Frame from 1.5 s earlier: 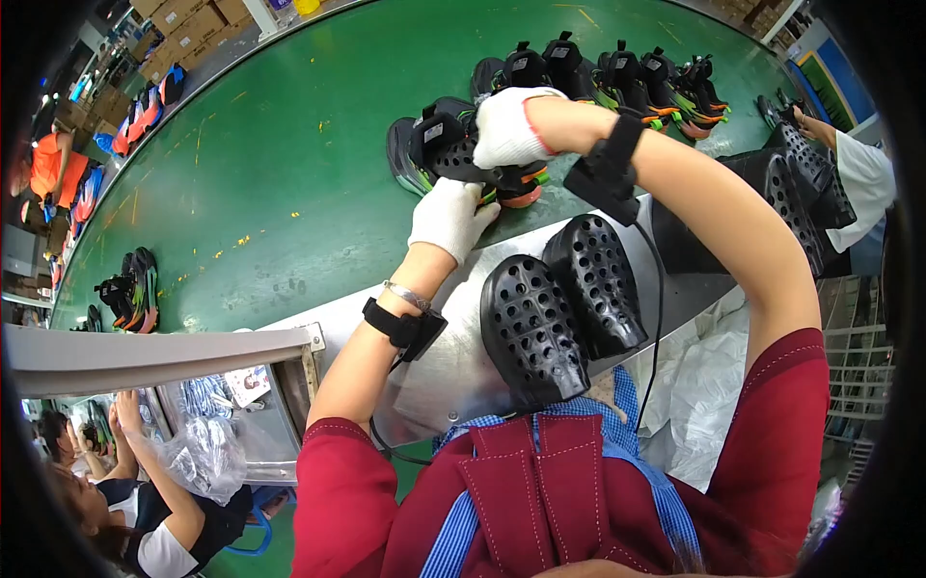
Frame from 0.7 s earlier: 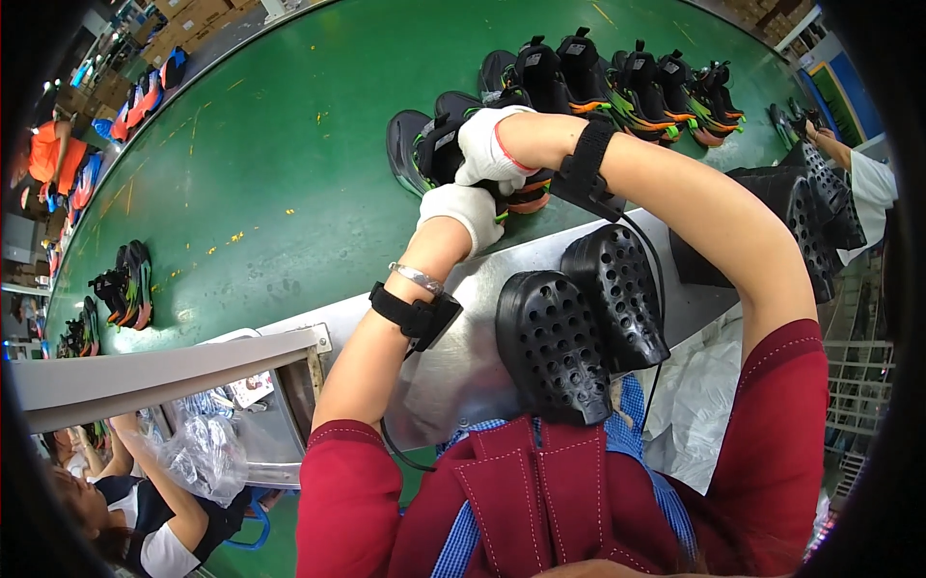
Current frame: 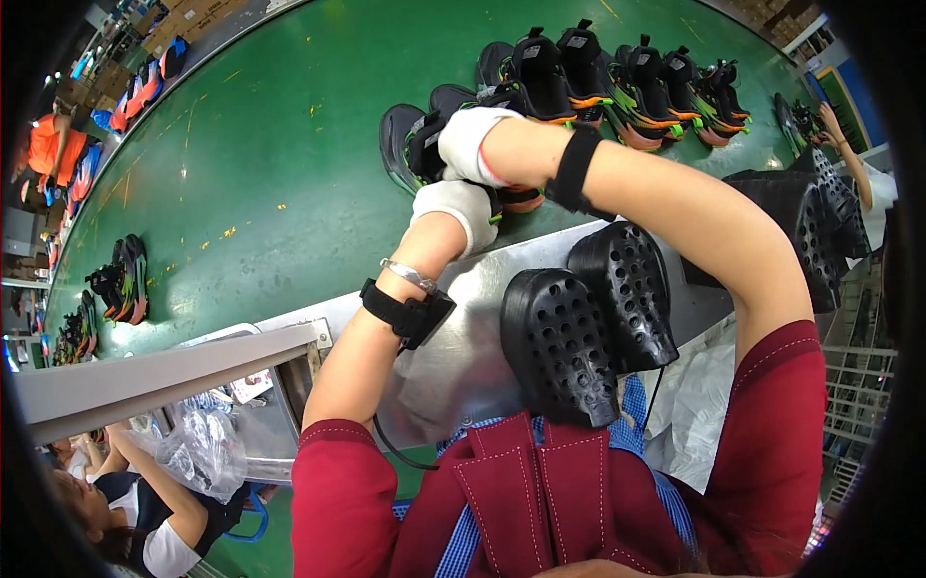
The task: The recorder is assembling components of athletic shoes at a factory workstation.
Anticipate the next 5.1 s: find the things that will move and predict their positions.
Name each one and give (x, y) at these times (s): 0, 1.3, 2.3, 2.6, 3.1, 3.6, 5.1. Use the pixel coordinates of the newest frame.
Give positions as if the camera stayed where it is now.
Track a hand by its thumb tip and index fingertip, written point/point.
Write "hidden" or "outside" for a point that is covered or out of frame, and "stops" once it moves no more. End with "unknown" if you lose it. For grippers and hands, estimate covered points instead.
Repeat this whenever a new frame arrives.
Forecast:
black sneaker with orange and green sole: (420, 153) (418, 169) (309, 186) stops
black sneaker with orange and green sole: (514, 192) (514, 192) (514, 192) (514, 192) (514, 192) (436, 173) (401, 171)
black perforated shoe insert: (631, 290) (638, 285) (608, 230) (532, 164) (484, 161) (486, 179) hidden
left hand: (499, 223)/(475, 214) (468, 226)/(435, 209) (668, 213)/(672, 181) (569, 153)/(575, 145) (482, 154)/(510, 150) (512, 243)/(495, 216) (482, 231)/(462, 237)
right hand: (455, 176)/(462, 164) (678, 369)/(684, 310) (719, 348)/(748, 299) (658, 277)/(651, 194) (564, 203)/(578, 178) (514, 190)/(544, 181) (436, 184)/(439, 177)

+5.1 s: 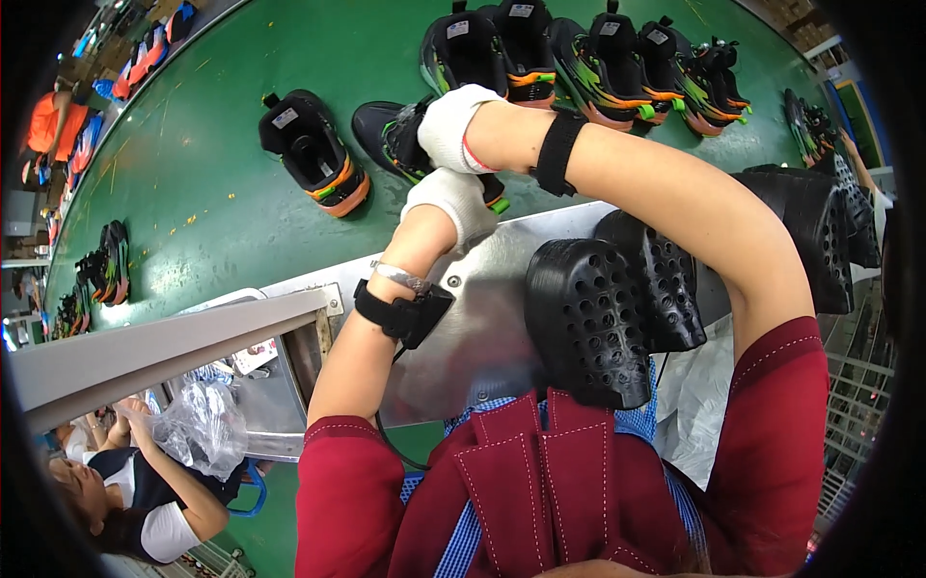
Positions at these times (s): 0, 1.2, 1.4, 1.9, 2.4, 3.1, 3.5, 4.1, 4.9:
black sneaker with orange and green sole: (405, 144) (320, 134) (285, 141) stops
black sneaker with orange and green sole: (463, 52) (463, 52) (420, 77) (471, 106) (483, 121) (499, 132) (554, 203) (554, 203) (444, 155)
black sneaker with orange and green sole: (524, 51) (499, 59) (527, 72) (549, 108) (555, 101) (589, 150) stops
black perforated shoe insert: (596, 321) (596, 321) (596, 321) (596, 321) (596, 321) (588, 299) (599, 330) (523, 152) (476, 145)
left hand: (492, 206)/(470, 212) (399, 148)/(356, 123) (505, 121)/(466, 87) (563, 168)/(535, 171) (564, 185)/(528, 185) (559, 198)/(526, 198) (561, 196)/(532, 150) (503, 50)/(501, 56) (500, 228)/(483, 191)
right hand: (445, 155)/(447, 147) (554, 107)/(554, 89) (605, 118)/(606, 106) (622, 180)/(627, 163) (622, 164)/(620, 149) (648, 391)/(650, 333) (659, 425)/(678, 369) (640, 283)/(658, 197) (499, 162)/(522, 141)

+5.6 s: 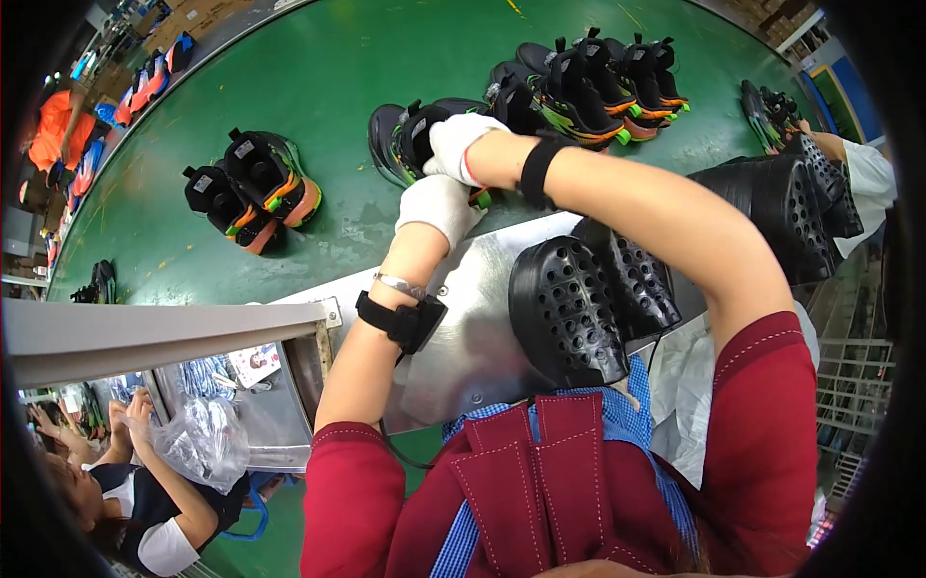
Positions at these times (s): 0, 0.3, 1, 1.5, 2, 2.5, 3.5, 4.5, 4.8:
black sneaker with orange and green sole: (412, 147) (402, 149) (407, 157) (361, 149) (319, 166) stops
black sneaker with orange and green sole: (509, 98) (509, 98) (509, 98) (509, 98) (511, 131) (491, 150) hidden (419, 146) (406, 148)
black perforated shoe insert: (637, 282) (637, 282) (637, 282) (631, 257) (639, 257) (648, 259) (511, 180) (475, 161) (455, 159)
left hand: (483, 204)/(462, 200) (481, 203)/(459, 192) (480, 202)/(451, 194) (419, 194)/(407, 151) (589, 186)/(561, 148) (534, 217)/(504, 208) (493, 152)/(525, 141) (474, 202)/(466, 182) (478, 205)/(465, 189)
right hand: (427, 168)/(448, 157) (427, 164)/(440, 151) (428, 148)/(437, 132) (676, 329)/(677, 274) (678, 329)/(694, 272) (695, 321)/(709, 261) (612, 283)/(609, 206) (506, 159)/(539, 155) (472, 143)/(497, 138)

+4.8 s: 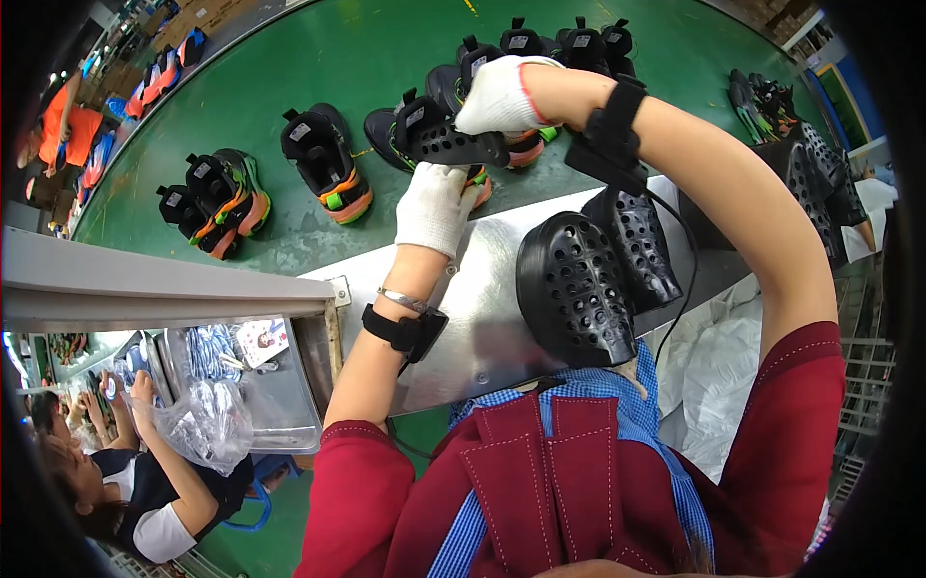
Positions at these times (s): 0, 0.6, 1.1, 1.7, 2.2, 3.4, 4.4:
black sneaker with orange and green sole: (409, 137) (406, 142) (397, 142) (384, 152) (396, 148) (385, 151) (442, 129)
black sneaker with orange and green sole: (470, 75) (470, 75) (470, 75) (470, 75) (470, 75) (470, 75) (491, 92)
black perforated shoe insert: (456, 146) (434, 154) hidden hidden hidden hidden hidden
left hand: (478, 189)/(465, 174) (462, 191)/(450, 173) (451, 193)/(437, 179) (456, 195)/(449, 178) (452, 200)/(443, 180) (470, 195)/(444, 196) (480, 185)/(458, 180)
right hand: (468, 127)/(493, 123) (448, 127)/(456, 122) (419, 135)/(428, 133) (414, 174)/(425, 161) (415, 169)/(427, 159) (409, 163)/(407, 154) (536, 128)/(547, 116)

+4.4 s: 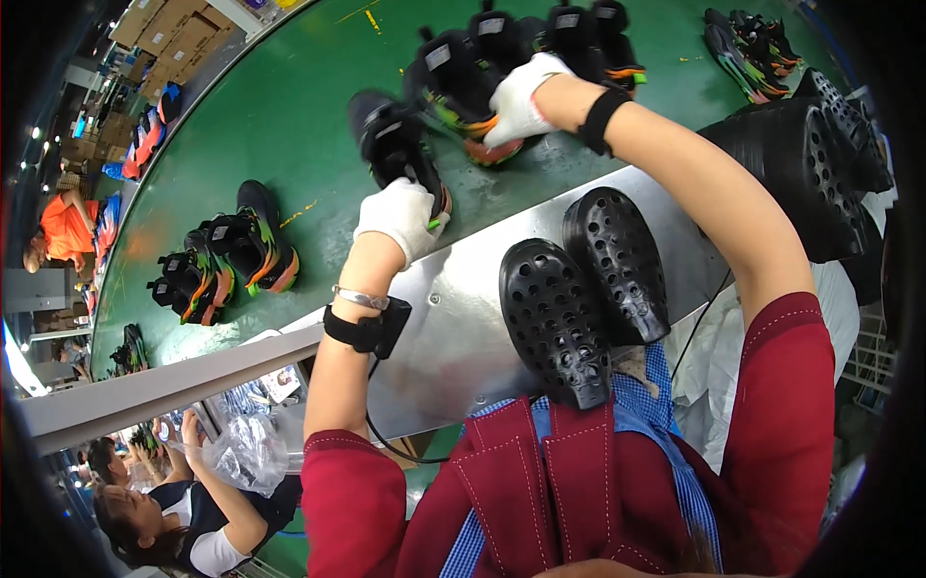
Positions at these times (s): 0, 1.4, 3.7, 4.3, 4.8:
black sneaker with orange and green sole: (398, 156) (380, 164) (293, 217) stops
black sneaker with orange and green sole: (457, 94) hidden (417, 69) (416, 104) (434, 141)
black perforated shoe insert: (556, 322) (556, 322) (428, 159) (468, 134) (448, 164)
left hand: (443, 217)/(420, 214) (399, 172)/(351, 149) (348, 58)/(368, 66) (480, 168)/(462, 152) (508, 215)/(490, 202)
right hand: (496, 140)/(514, 118) (431, 227)/(416, 205) (484, 207)/(526, 150) (508, 136)/(534, 128) (470, 159)/(487, 156)

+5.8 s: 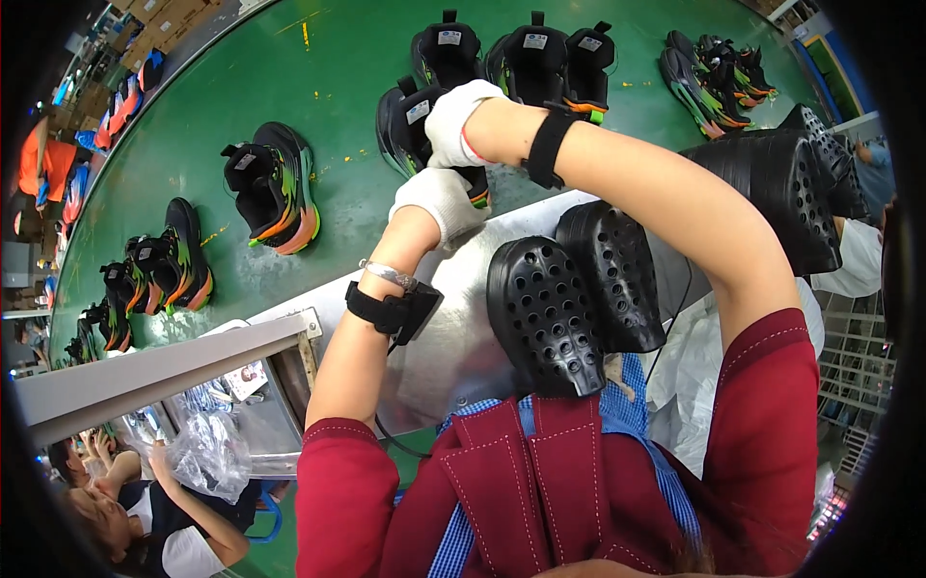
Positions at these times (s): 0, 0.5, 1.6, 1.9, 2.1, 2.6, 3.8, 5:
black sneaker with orange and green sole: (415, 130) (409, 129) (311, 125) stops
black sneaker with orange and green sole: (447, 53) (447, 53) (443, 71) (452, 84) (462, 99) (420, 101) (420, 101) (385, 127)
black perforated shoe insert: (615, 275) (615, 275) (627, 247) (628, 244) (619, 239) (637, 236) (486, 145) hidden
left hand: (486, 201)/(462, 207) (503, 205)/(473, 203) (497, 125)/(481, 89) (548, 139)/(519, 133) (566, 160)/(542, 160) (649, 178)/(620, 127) (477, 209)/(463, 165) (441, 196)/(433, 174)
right hand: (442, 158)/(451, 141) (456, 151)/(463, 135) (692, 336)/(709, 275) (697, 330)/(712, 270) (687, 325)/(705, 263) (715, 376)/(761, 285) (536, 184)/(560, 165) (401, 160)/(413, 143)

